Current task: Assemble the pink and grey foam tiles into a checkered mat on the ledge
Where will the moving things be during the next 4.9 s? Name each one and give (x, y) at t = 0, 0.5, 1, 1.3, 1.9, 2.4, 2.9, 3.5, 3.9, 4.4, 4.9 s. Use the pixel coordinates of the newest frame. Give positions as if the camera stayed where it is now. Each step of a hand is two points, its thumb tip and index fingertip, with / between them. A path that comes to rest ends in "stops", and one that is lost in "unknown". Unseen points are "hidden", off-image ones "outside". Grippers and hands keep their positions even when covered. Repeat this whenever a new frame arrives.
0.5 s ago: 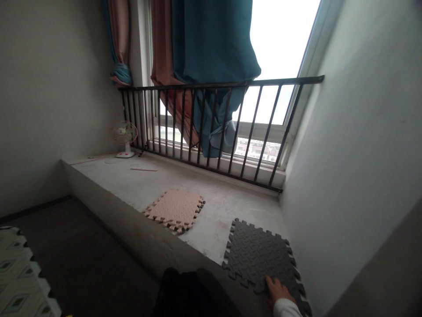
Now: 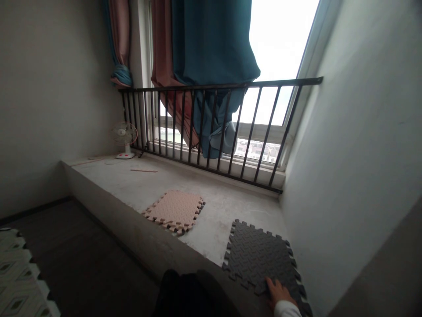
pink foam tile: (175, 209) (175, 209) (177, 208) (175, 208) (222, 238) (219, 235) (206, 229) stops
right hand: (275, 300)/(265, 278) (269, 273)/(271, 263) (264, 259)/(269, 253) stops

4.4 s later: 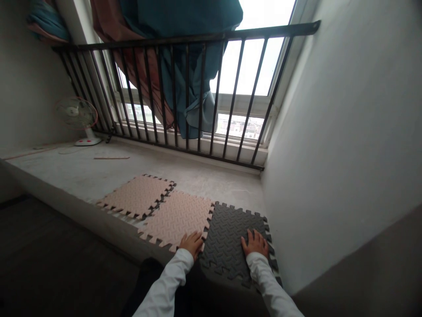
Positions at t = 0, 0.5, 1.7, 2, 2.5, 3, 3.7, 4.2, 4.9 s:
left hand: (199, 248)/(204, 243) (199, 248)/(203, 243) (198, 254)/(203, 246) (203, 238)/(206, 232) (209, 214)/(213, 214) (213, 223)/(213, 213) (219, 210)/(215, 205) (206, 231)/(205, 215) (174, 223)/(171, 214)

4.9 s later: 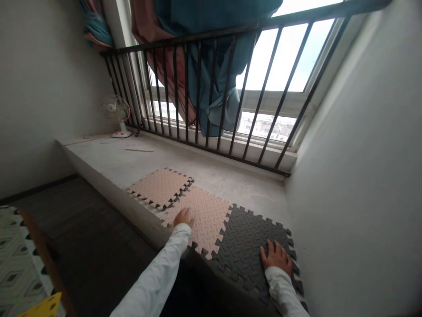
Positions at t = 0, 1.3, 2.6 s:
pink foam tile: (161, 187) (253, 209) (260, 198)
left hand: (192, 219)/(189, 209) (257, 244)/(253, 220) (219, 245)/(210, 226)
right hand: (263, 247)/(268, 241) (264, 247)/(267, 241) (257, 216)/(264, 215)

